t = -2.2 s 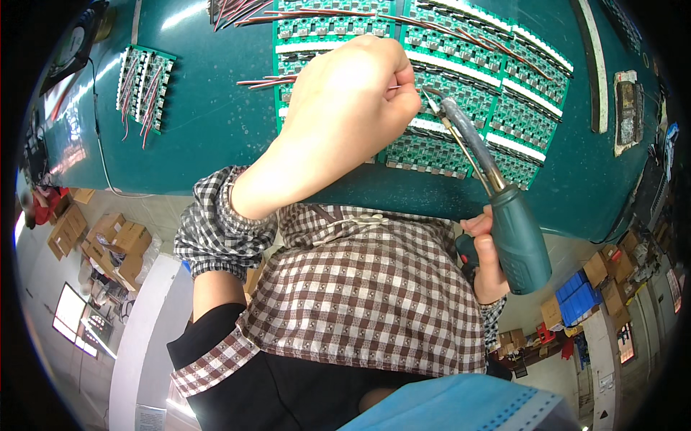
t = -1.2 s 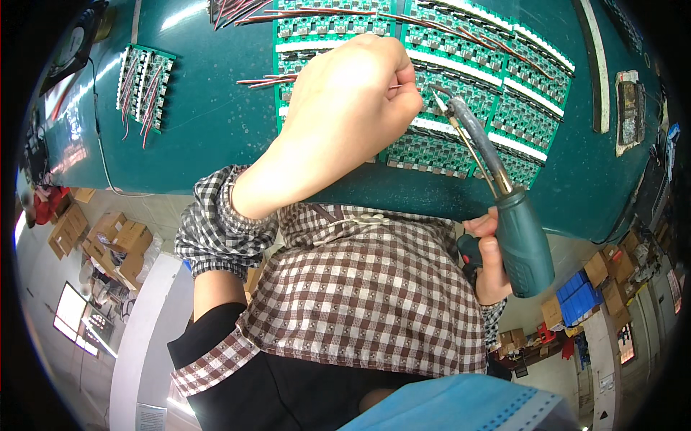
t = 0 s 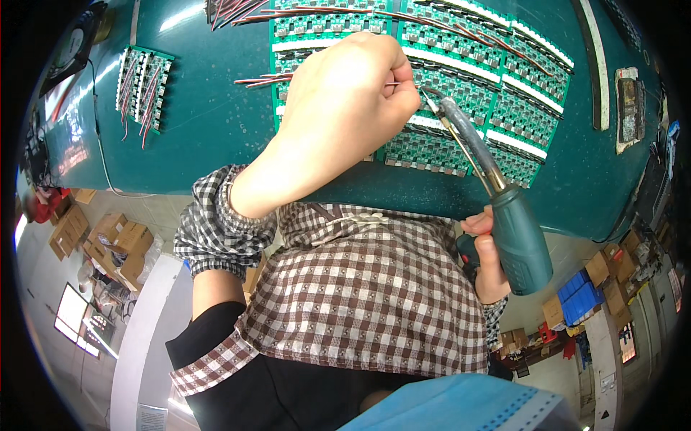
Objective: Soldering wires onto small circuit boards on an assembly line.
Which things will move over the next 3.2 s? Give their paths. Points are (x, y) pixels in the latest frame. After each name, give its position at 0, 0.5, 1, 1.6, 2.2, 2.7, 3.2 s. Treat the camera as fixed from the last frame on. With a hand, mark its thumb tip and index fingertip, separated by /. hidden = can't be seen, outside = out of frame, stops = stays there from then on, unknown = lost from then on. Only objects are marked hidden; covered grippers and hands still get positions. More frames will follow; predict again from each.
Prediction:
green soldering gun: (510, 206) (508, 206) (507, 205) (526, 213) (628, 242) (570, 215) (525, 217)
short red, white and black wire: (392, 84) (392, 83) (398, 83) (405, 83) (365, 83) (395, 85) (401, 88)
right hand: (473, 238)/(483, 206) (473, 239)/(479, 211) (470, 237)/(481, 206) (487, 241)/(496, 207) (615, 231)/(618, 225) (563, 247)/(543, 210) (493, 249)/(497, 215)

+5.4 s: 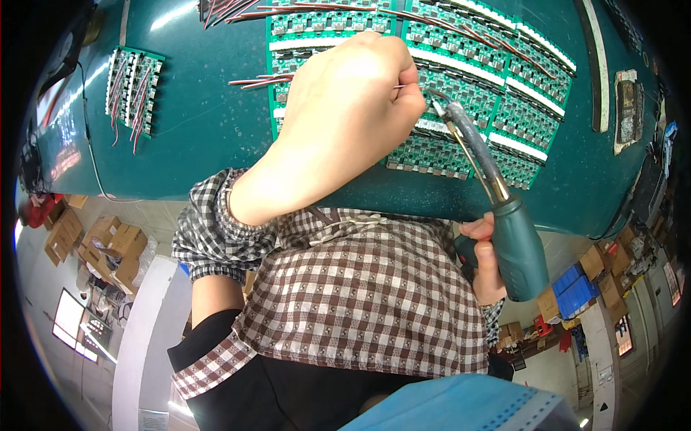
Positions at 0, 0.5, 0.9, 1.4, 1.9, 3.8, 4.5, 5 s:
green soldering gun: (511, 215) (511, 216) (514, 218) (514, 218) (508, 214) (511, 219) (566, 199) (582, 158)
short red, white and black wire: (398, 87) (399, 88) (398, 86) (397, 89) (396, 90) (397, 90) (376, 80) (376, 80)
left hand: (401, 84)/(399, 78) (402, 85)/(400, 79) (403, 85)/(398, 78) (399, 88)/(396, 82) (399, 89)/(397, 83) (400, 89)/(397, 84) (332, 54)/(323, 34) outside
right hand: (473, 246)/(485, 210) (473, 245)/(485, 209) (477, 246)/(487, 210) (480, 247)/(490, 207) (472, 245)/(484, 209) (474, 248)/(483, 213) (547, 223)/(540, 187) (560, 185)/(553, 161)

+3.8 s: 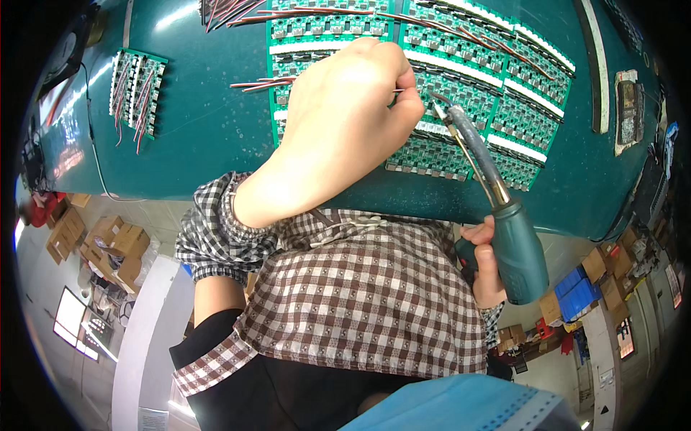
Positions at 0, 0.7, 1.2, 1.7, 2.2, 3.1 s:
green soldering gun: (512, 220) (567, 199) (583, 158) (582, 183) (589, 201) (579, 215)
short red, white and black wire: (397, 92) (376, 81) stops
left hand: (400, 91)/(397, 85) (332, 56)/(323, 37) outside outside outside (394, 61)/(390, 55)
right hand: (475, 248)/(484, 214) (548, 224)/(540, 188) (561, 186)/(554, 162) (569, 195)/(557, 174) (573, 223)/(560, 191) (566, 241)/(549, 206)

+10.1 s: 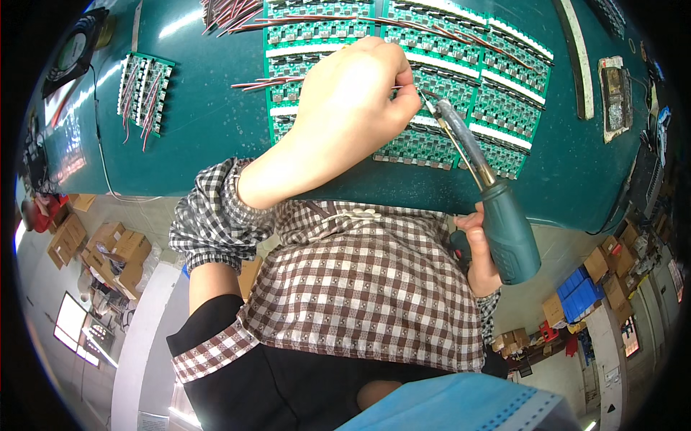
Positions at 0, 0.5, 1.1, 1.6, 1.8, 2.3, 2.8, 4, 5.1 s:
green soldering gun: (500, 200) (497, 200) (499, 201) (497, 199) (503, 203) (517, 209) (549, 206) (621, 273) (531, 211)
short red, white and black wire: (395, 88) (396, 88) (396, 88) (395, 88) (394, 88) (394, 89) (368, 87) (368, 87) hidden
right hand: (465, 229)/(477, 202) (463, 229)/(475, 202) (467, 228)/(477, 202) (462, 229)/(474, 202) (467, 229)/(480, 201) (482, 233)/(491, 203) (528, 226)/(523, 198) (608, 264)/(614, 247) (508, 239)/(513, 195)

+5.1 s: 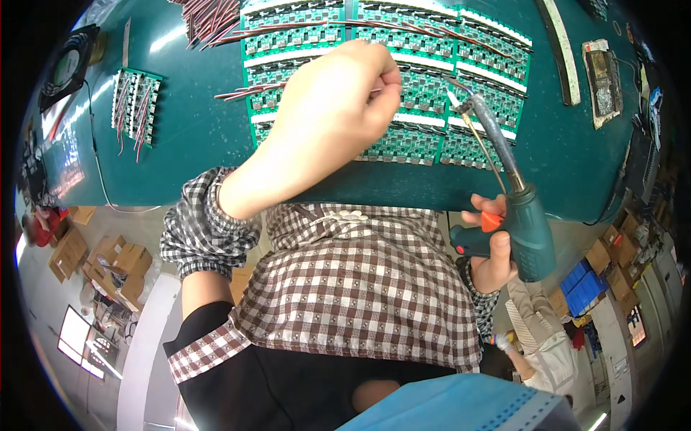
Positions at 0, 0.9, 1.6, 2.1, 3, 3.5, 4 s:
green soldering gun: (524, 206) (508, 209) (506, 203) stops
short red, white and black wire: (377, 91) (389, 91) (396, 91) stops
left hand: (391, 88)/(385, 86) (399, 87)/(392, 82) (405, 87)/(399, 82) stops
right hand: (500, 236)/(504, 190) (478, 235)/(486, 200) (472, 232)/(480, 203) (475, 230)/(483, 205) (458, 230)/(487, 201) (474, 230)/(483, 207) (472, 230)/(482, 204)

